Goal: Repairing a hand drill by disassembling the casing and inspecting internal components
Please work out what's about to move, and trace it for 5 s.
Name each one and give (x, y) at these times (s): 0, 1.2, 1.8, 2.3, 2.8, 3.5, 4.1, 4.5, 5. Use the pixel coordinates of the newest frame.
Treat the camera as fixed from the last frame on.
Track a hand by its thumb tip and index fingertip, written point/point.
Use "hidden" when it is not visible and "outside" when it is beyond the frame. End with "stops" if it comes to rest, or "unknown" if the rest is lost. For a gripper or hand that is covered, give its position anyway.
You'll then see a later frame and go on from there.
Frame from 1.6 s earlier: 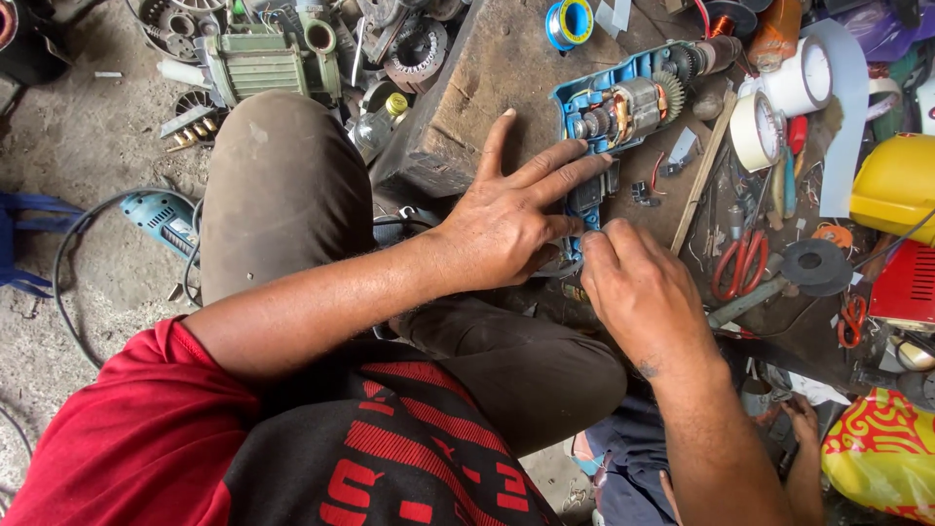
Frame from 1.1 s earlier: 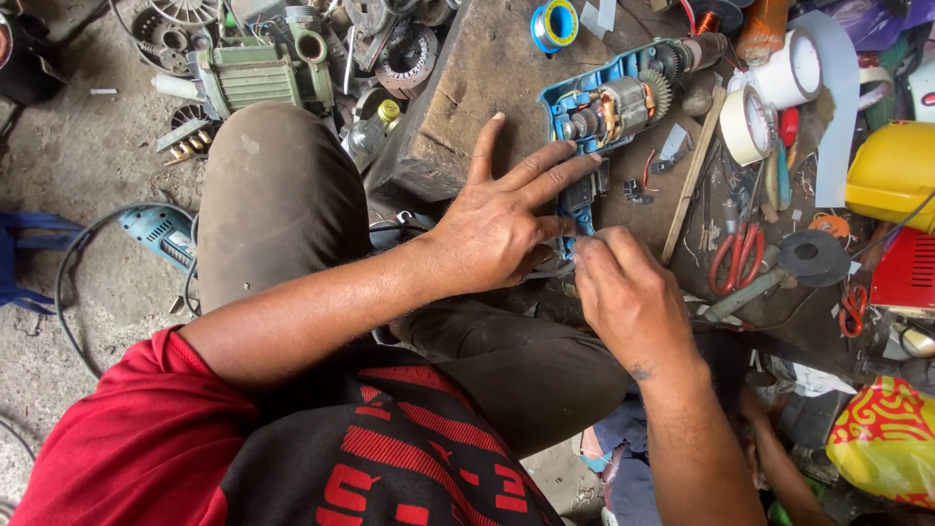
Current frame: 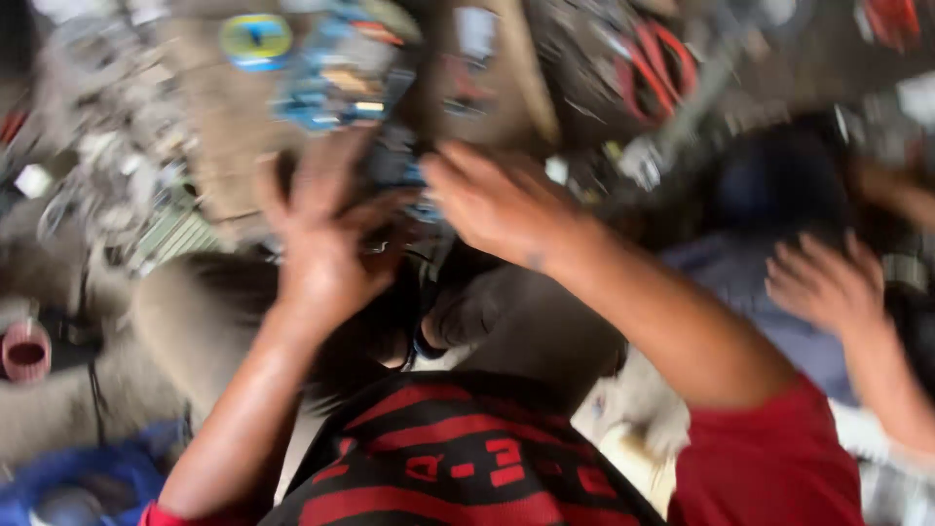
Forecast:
long screwdriver with gray and yellow handle: hidden (514, 196) (527, 215) (547, 292) (898, 260) (600, 61) (583, 51) (579, 50) outside
left hand: (411, 228)/(413, 192) (392, 219)/(401, 189) (389, 213)/(401, 188) (399, 249)/(410, 211) (367, 266)/(377, 208) (389, 244)/(365, 196) (394, 225)/(365, 190) (396, 224)/(370, 188) (412, 222)/(383, 190)
right hand: (437, 194)/(443, 185) (502, 234)/(506, 237) (527, 211)/(532, 217) (556, 300)/(556, 308) (847, 291)/(857, 263) (478, 140)/(476, 124) (480, 123)/(471, 106) (489, 123)/(477, 112) (483, 63)/(479, 64)

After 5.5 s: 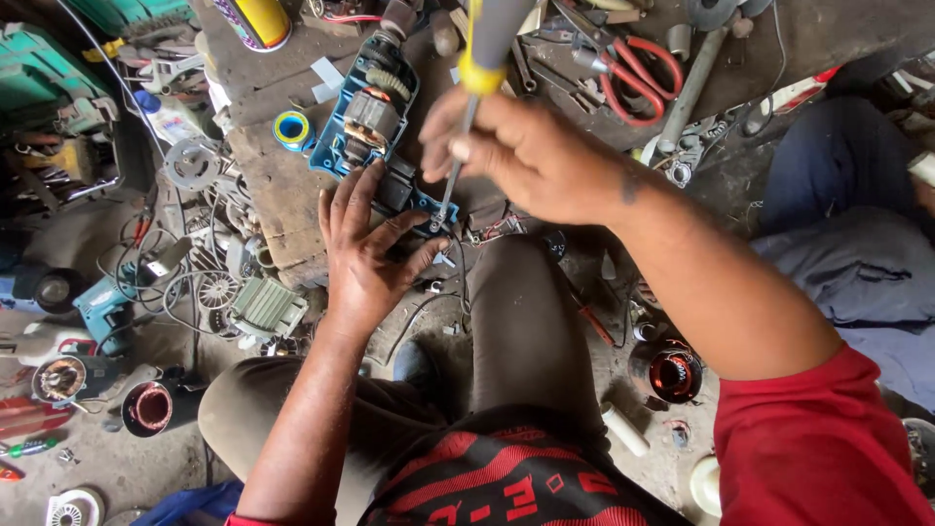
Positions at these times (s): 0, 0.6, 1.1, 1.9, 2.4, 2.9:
long screwdriver with gray and yellow handle: (481, 73) (428, 106) (459, 87) (439, 130) (435, 106) (441, 126)
right hand: (458, 146)/(434, 144) (420, 173)/(414, 166) (426, 173)/(417, 178) (405, 199)/(416, 197) (399, 207)/(393, 189) (406, 208)/(390, 199)

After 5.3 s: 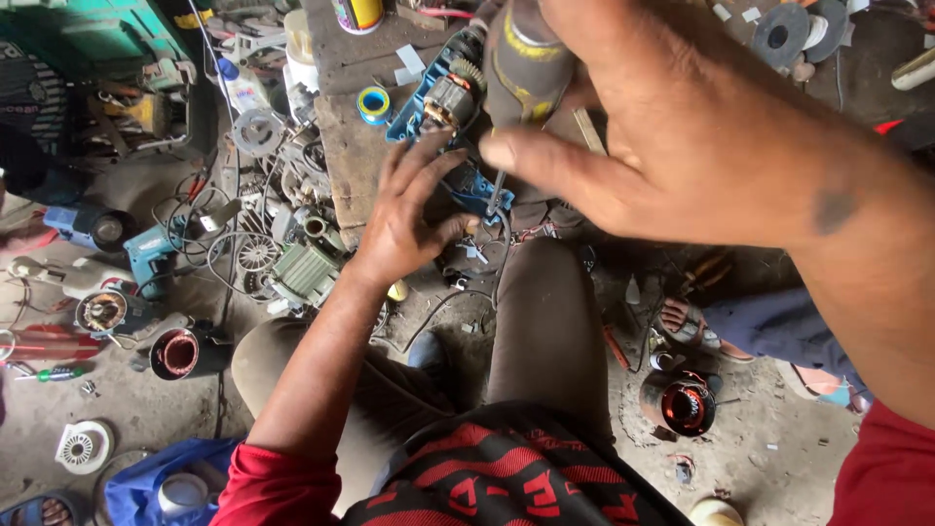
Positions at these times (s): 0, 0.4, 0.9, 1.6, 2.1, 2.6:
long screwdriver with gray and yellow handle: (513, 117) (504, 142) (490, 159) (456, 123) (441, 140) (437, 115)
left hand: (475, 216)/(458, 156) (429, 197)/(430, 172) (408, 194)/(420, 172) (396, 195)/(408, 157) (389, 181)/(411, 156) (393, 182)/(412, 152)
right hand: (515, 156)/(483, 26) (516, 142)/(493, 35) (527, 167)/(522, 43) (508, 97)/outside (472, 142)/(478, 73) (474, 117)/(507, 42)

